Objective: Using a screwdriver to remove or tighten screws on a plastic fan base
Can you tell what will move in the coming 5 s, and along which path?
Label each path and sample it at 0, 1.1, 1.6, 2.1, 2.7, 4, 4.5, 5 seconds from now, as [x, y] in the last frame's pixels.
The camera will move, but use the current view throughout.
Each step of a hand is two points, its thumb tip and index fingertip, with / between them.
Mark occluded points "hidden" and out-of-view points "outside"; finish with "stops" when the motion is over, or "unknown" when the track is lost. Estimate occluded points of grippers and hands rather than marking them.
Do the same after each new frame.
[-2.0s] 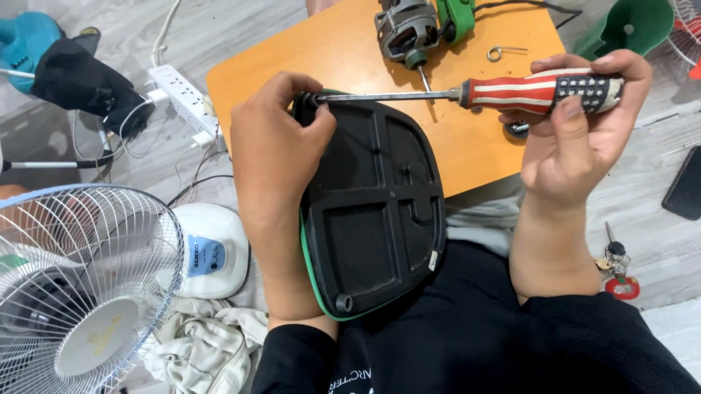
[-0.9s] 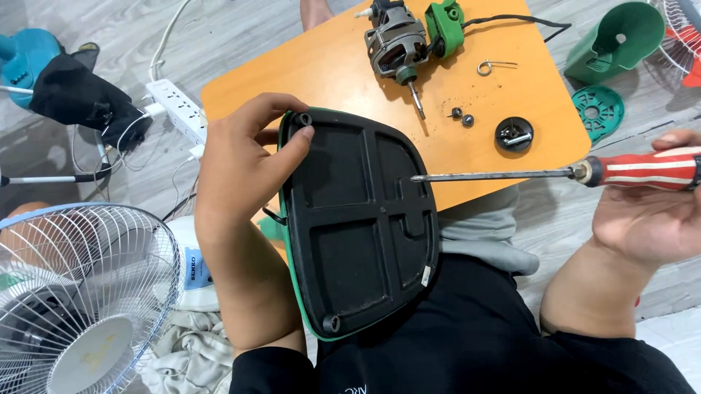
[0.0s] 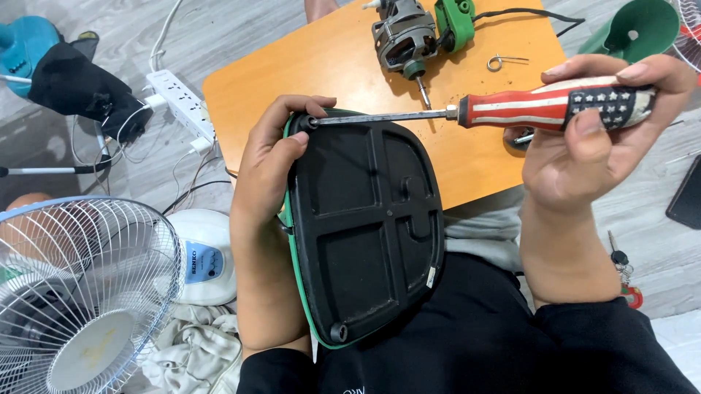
stars-and-stripes screwdriver: [482, 111] [516, 66] [599, 125] [648, 131] [677, 153] [487, 188] [510, 222] [494, 235]
black and green plastic fan base: [366, 221] [364, 220] [364, 216] [361, 181] [313, 140] [290, 144] stops
black rubber foot with screw: [474, 119] [474, 119] [474, 119] [496, 116] [489, 138] [384, 226] [362, 231] [362, 230]
left hand: [301, 146]/[320, 119] [293, 132]/[307, 107] [262, 271]/[268, 262] [370, 281]/[315, 277] [283, 222]/[236, 211] [381, 234]/[378, 218] [350, 234]/[356, 224] [348, 233]/[353, 224]
right hand: [585, 108]/[638, 70] [627, 58]/[648, 8] [674, 124]/[680, 111] outside outside [551, 171]/[575, 149] [591, 211]/[616, 189] [574, 247]/[599, 216]

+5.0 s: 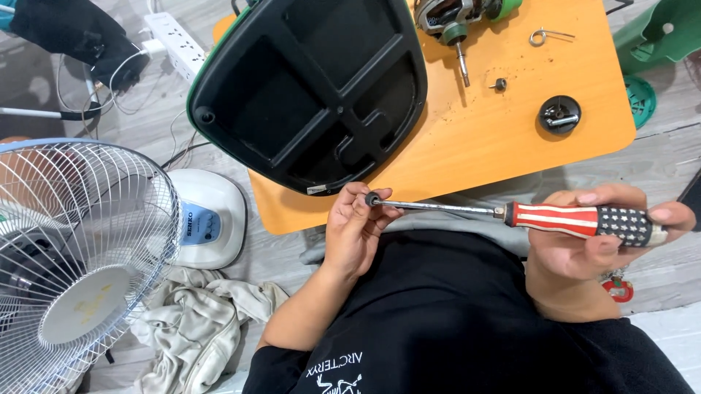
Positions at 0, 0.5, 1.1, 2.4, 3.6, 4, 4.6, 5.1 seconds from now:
stars-and-stripes screwdriver: [524, 214] [519, 223] [505, 225] [490, 240] [496, 227] [491, 236] [489, 255] [521, 246]
black rubber foot with screw: [372, 199] [372, 196] [343, 226] [338, 210] [339, 203] [339, 204] [344, 209] [367, 230]
left hand: [360, 200]/[366, 192] [362, 197]/[366, 190] [337, 235]/[330, 223] [335, 213]/[337, 204] [338, 211]/[333, 198] [337, 209]/[332, 196] [339, 215]/[341, 205] [361, 235]/[360, 224]
right hand: [614, 234]/[650, 202] [598, 238]/[654, 223] [575, 240]/[623, 207] [550, 274]/[604, 264] [566, 258]/[617, 232] [569, 262]/[549, 231] [534, 302]/[610, 308] [581, 275]/[573, 234]

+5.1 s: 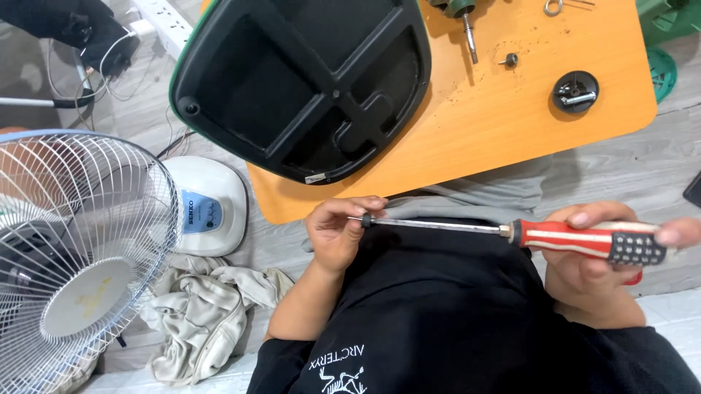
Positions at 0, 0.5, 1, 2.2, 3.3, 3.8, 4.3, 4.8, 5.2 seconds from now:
stars-and-stripes screwdriver: [526, 233] [523, 209] [492, 197] [481, 198] [476, 210] [470, 226] [468, 226] [469, 216] [466, 225]
black rubber foot with screw: [366, 220] [366, 205] [365, 184] [359, 172] [358, 175] [355, 175] [355, 174] [353, 174] [350, 175]
left hand: [359, 226]/[357, 215] [346, 219]/[342, 194] [315, 173]/[320, 171] [337, 184]/[335, 174] [358, 185]/[337, 172] stops
right hand: [590, 263]/[581, 220] [594, 229]/[642, 200] [545, 214]/[588, 190] [529, 220]/[573, 206] [521, 244]/[565, 226] [488, 254]/[552, 266] [520, 278]/[555, 268] [516, 263]/[556, 236] [498, 269]/[555, 259]

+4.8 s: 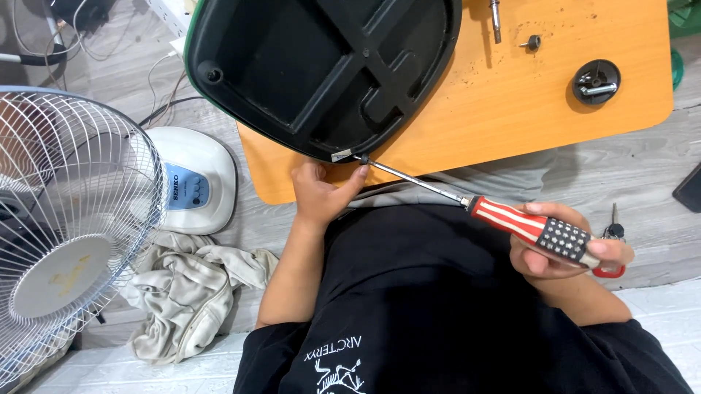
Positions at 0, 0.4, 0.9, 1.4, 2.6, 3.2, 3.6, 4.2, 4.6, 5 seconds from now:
stars-and-stripes screwdriver: [486, 210] [483, 219] [480, 224] [480, 226] [483, 217] [484, 213] [480, 219] [482, 214] [480, 215] [475, 220]
right hand: [532, 262]/[580, 238] [515, 268]/[578, 262] [580, 293]/[532, 231] [521, 283]/[580, 264] [534, 260]/[584, 262] [538, 265]/[578, 245] [517, 268]/[560, 252] [520, 275]/[569, 243] [508, 264]/[563, 250] [512, 275]/[554, 261]

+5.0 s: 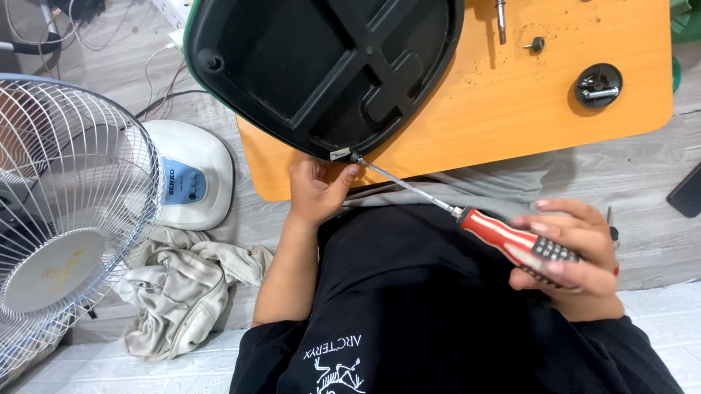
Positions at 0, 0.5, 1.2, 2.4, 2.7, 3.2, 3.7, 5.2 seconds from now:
stars-and-stripes screwdriver: [475, 222] [474, 222] [475, 221] [491, 214] [502, 221] [501, 230] [513, 210] [518, 215]
black and green plastic fan base: [326, 49] [329, 49] [335, 48] [339, 57] [344, 63] [344, 67] [342, 69] [325, 78]
black rubber foot with screw: [355, 158] [356, 157] [355, 156] [361, 161] [373, 165] [375, 165] [381, 161] [391, 157]
left hand: [356, 171]/[342, 156] [356, 170]/[343, 155] [355, 165]/[344, 160] [354, 167]/[346, 165] [363, 170]/[349, 171] [370, 171]/[353, 180] [375, 166]/[358, 164] [366, 161]/[362, 144]
right hand: [511, 277]/[553, 264] [515, 295]/[554, 269] [533, 276]/[583, 256] [544, 255]/[547, 215] [553, 247]/[564, 225] [544, 272]/[542, 236] [556, 238]/[509, 218] [555, 238]/[568, 226]

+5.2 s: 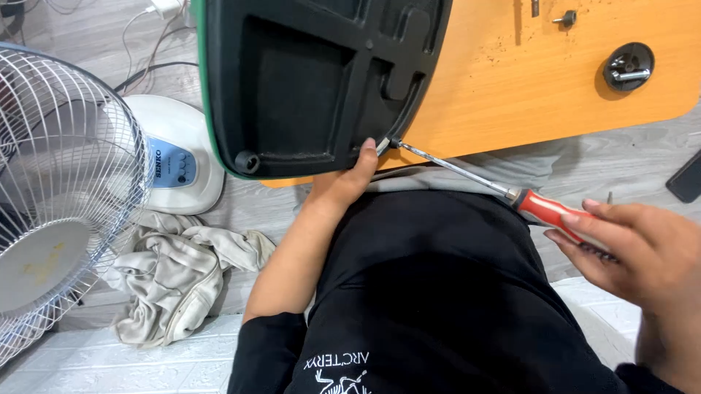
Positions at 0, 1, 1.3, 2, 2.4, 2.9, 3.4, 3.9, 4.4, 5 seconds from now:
stars-and-stripes screwdriver: [528, 204] [522, 197] [527, 179] [534, 163] [534, 166] [538, 162] [541, 163] [541, 169] [533, 173] [529, 179]
black and green plastic fan base: [324, 57] [312, 52] [301, 48] [294, 49] [296, 48] [296, 46] [303, 50] [309, 57] [297, 50] [295, 47]
black rubber foot with screw: [394, 142] [389, 135] [387, 132] [387, 131] [388, 128] [391, 128] [391, 133] [392, 136] [388, 131] [388, 129]
left hand: [369, 147]/[365, 129] [364, 140]/[360, 129] [364, 137]/[361, 127] [364, 138]/[358, 129] [364, 135]/[357, 124] [367, 136]/[357, 127] [369, 139]/[362, 132] [372, 144]/[370, 142] [366, 139]/[362, 131] [363, 138]/[358, 127]
right hand: [566, 228]/[581, 216] [561, 245]/[593, 250] [575, 211]/[626, 179] [603, 189]/[635, 157] [585, 220]/[646, 186] [616, 193]/[683, 181] [588, 203]/[654, 177] [614, 208]/[649, 137] [605, 225]/[650, 157] [579, 227]/[659, 210]

